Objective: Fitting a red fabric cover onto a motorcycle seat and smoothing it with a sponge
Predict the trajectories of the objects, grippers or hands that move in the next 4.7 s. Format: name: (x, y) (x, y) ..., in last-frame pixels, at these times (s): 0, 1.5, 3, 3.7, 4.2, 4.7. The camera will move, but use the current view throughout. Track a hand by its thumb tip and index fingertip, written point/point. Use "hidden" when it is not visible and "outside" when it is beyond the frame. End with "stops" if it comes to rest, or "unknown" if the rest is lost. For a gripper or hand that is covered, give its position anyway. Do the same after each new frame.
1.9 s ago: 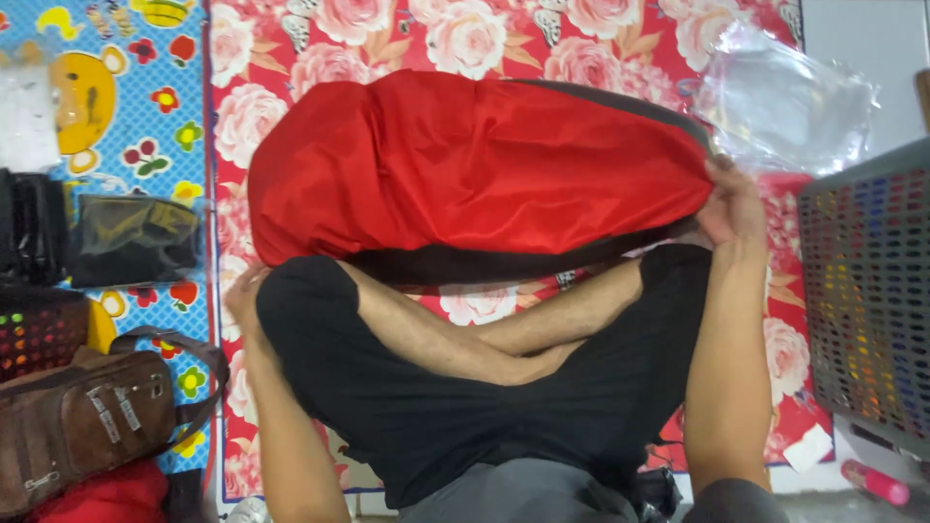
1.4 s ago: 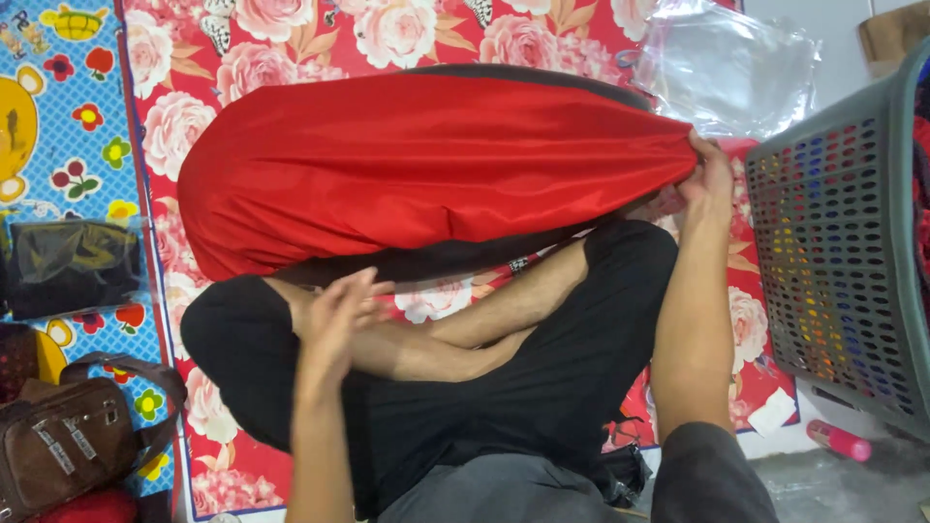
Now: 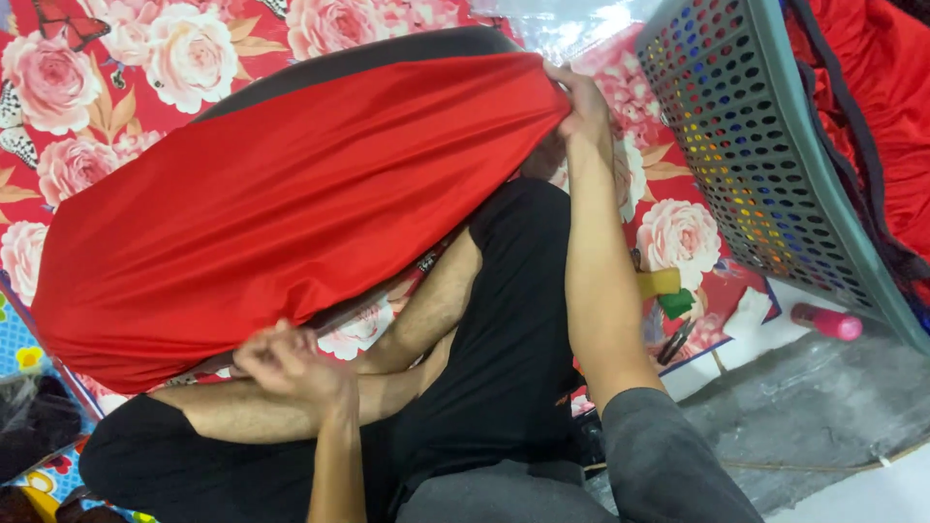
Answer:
red fabric seat cover: (291, 211) (411, 134) (406, 142) (399, 147) (387, 156) (332, 156)
dark motorcycle seat: (334, 65) (334, 65) (334, 65) (544, 59) (543, 68) (353, 302)
left hand: (280, 327)/(270, 342) (550, 23)/(524, 31) (509, 6)/(508, 6) outside/(502, 3) (509, 0)/(483, 17) (498, 16)/(480, 24)
right hand: (552, 69)/(552, 65) (581, 94)/(574, 67) (572, 94)/(568, 95) (576, 109)/(573, 99) (578, 93)/(567, 90) (571, 94)/(571, 98)

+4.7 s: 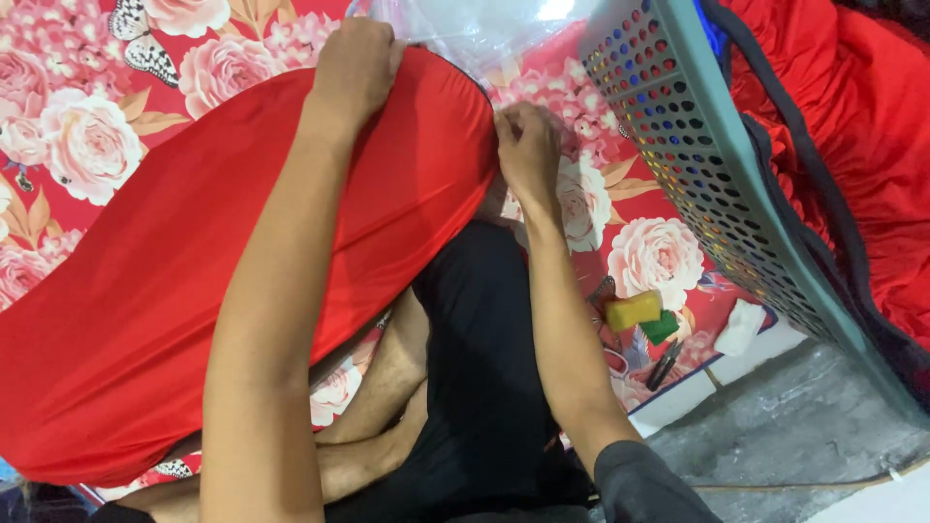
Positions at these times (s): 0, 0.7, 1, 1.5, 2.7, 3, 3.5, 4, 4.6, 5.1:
red fabric seat cover: (240, 254) (254, 259) (263, 264) (251, 285) (163, 360) (173, 354) (194, 353) (232, 318) (213, 331) (204, 351)
left hand: (396, 41)/(379, 53) (143, 315)/(121, 302) (82, 431)/(54, 430) (125, 489)/(125, 487) (248, 433)/(228, 431) (254, 398)/(242, 400) (301, 420)/(303, 421) (325, 405)/(328, 411) (320, 402)/(300, 409) (299, 422)/(292, 425)
right hand: (499, 118)/(501, 121) (483, 78)/(479, 71) (478, 83)/(477, 81) (421, 117)/(402, 103) (254, 359)/(253, 361) (261, 359)/(258, 363) (313, 390)/(280, 391) (362, 421)/(365, 410) (343, 434)/(346, 421) (394, 388)/(380, 376)

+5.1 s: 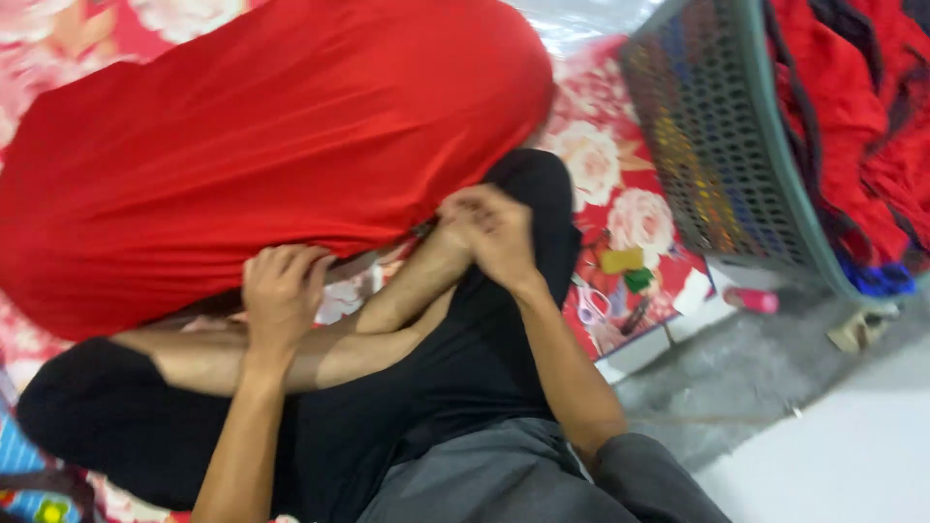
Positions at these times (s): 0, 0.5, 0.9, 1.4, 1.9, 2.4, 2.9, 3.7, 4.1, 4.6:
red fabric seat cover: (276, 145) (288, 140) (289, 145) (279, 147) (274, 145) (262, 161) (267, 175) (253, 178) stops
yellow sponge: (622, 260) (619, 259) (640, 219) (499, 113) (280, 223) (446, 74) (280, 155) (251, 104) (225, 67) (303, 16)
left hand: (329, 254)/(324, 252) (333, 253)/(325, 249) (333, 254)/(332, 258) (343, 257)/(328, 237) (340, 265)/(330, 271) (345, 270)/(336, 276) (356, 276)/(344, 282) (338, 276)/(335, 278) stops
right hand: (447, 225)/(443, 205) (601, 263)/(620, 249) (619, 215)/(646, 198) (484, 143)/(483, 129) (296, 237)/(281, 223) (455, 90)/(452, 86) (304, 166)/(293, 162) (284, 116)/(265, 99) (257, 88)/(248, 72) (328, 24)/(311, 16)

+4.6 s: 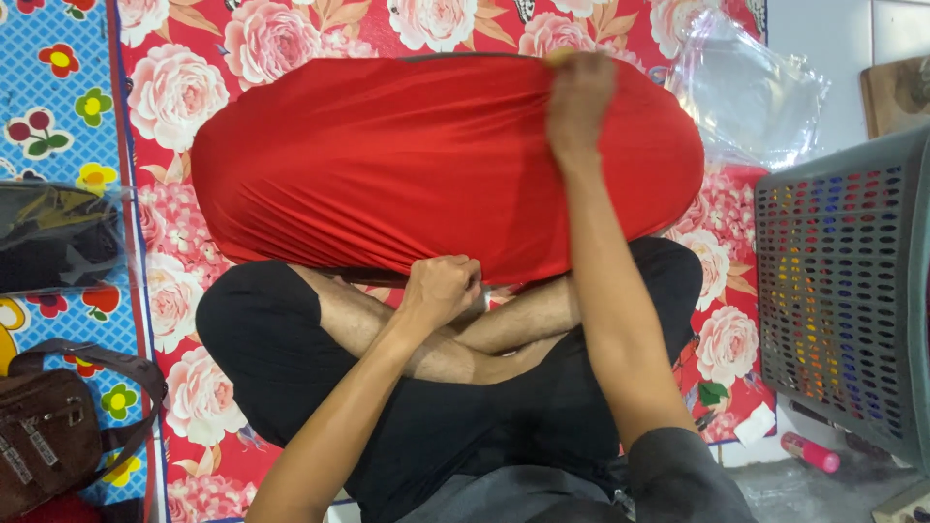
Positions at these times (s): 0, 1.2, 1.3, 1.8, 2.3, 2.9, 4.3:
red fabric seat cover: (443, 169) (452, 154) (453, 154) (461, 150) (461, 144) (459, 146) (440, 157)
yellow sponge: (561, 58) (583, 56) (583, 57) (588, 57) (588, 62) (564, 64) (604, 57)
left hand: (472, 278)/(468, 277) (363, 7)/(365, 60) (382, 51)/(355, 71) (394, 66)/(400, 68) (435, 10)/(431, 34) (389, 0)/(402, 16) (397, 49)/(388, 51)
right hand: (568, 70)/(558, 59) (585, 64)/(592, 64) (586, 65)/(593, 65) (591, 67)/(597, 66) (591, 70)/(597, 71) (566, 74)/(571, 64) (613, 67)/(609, 65)

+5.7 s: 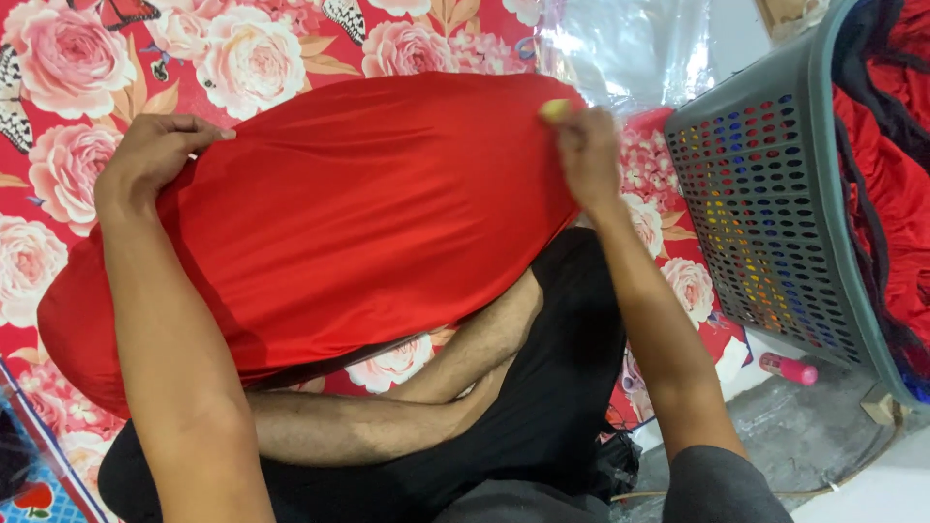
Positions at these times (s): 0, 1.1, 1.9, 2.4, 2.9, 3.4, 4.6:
red fabric seat cover: (334, 225) (334, 219) (351, 203) (351, 207) (353, 212) (347, 216) (323, 236)
yellow sponge: (555, 110) (504, 234) (577, 189) (596, 150) (603, 123) (569, 71) (311, 256)
left hand: (221, 138)/(222, 139) (228, 121)/(218, 131) (236, 118)/(220, 139) (226, 130)/(212, 134) (227, 138)/(219, 142) (225, 146)/(219, 151) (99, 359)/(79, 352)
right hand: (567, 130)/(557, 122) (522, 245)/(518, 233) (584, 212)/(589, 198) (602, 172)/(603, 157) (605, 127)/(604, 145) (575, 73)/(581, 78) (323, 277)/(306, 266)

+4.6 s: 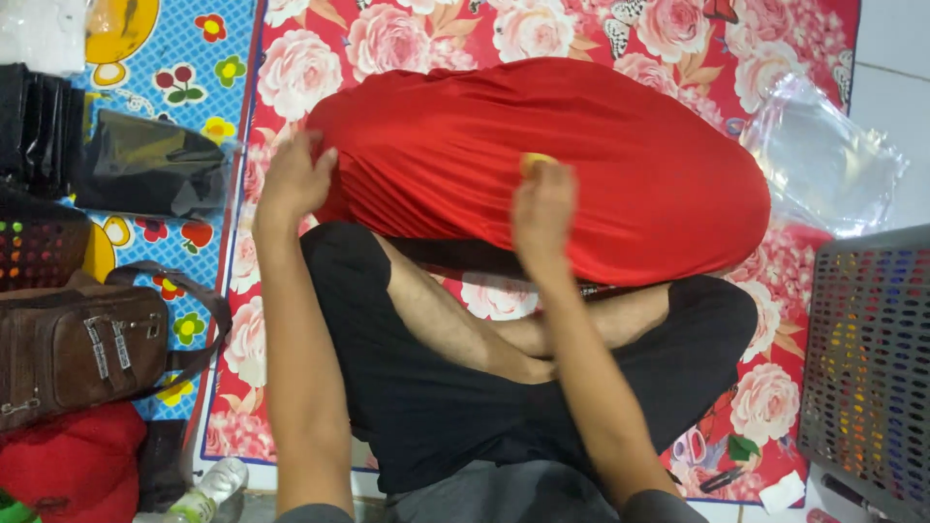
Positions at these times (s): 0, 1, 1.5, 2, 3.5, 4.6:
red fabric seat cover: (530, 163) (508, 171) (515, 178) (512, 179) (521, 198) (515, 195)
yellow sponge: (536, 164) (567, 196) (596, 230) (568, 237) (332, 221) (357, 266)
left hand: (336, 152)/(319, 142) (478, 237)/(483, 240) (483, 235)/(488, 241) (472, 254)/(481, 259) (453, 291)/(466, 277) (466, 288)/(474, 284)
right hand: (530, 186)/(528, 169) (564, 205)/(578, 193) (593, 237)/(608, 230) (565, 243)/(582, 232) (352, 226)/(334, 218) (363, 269)/(370, 270)

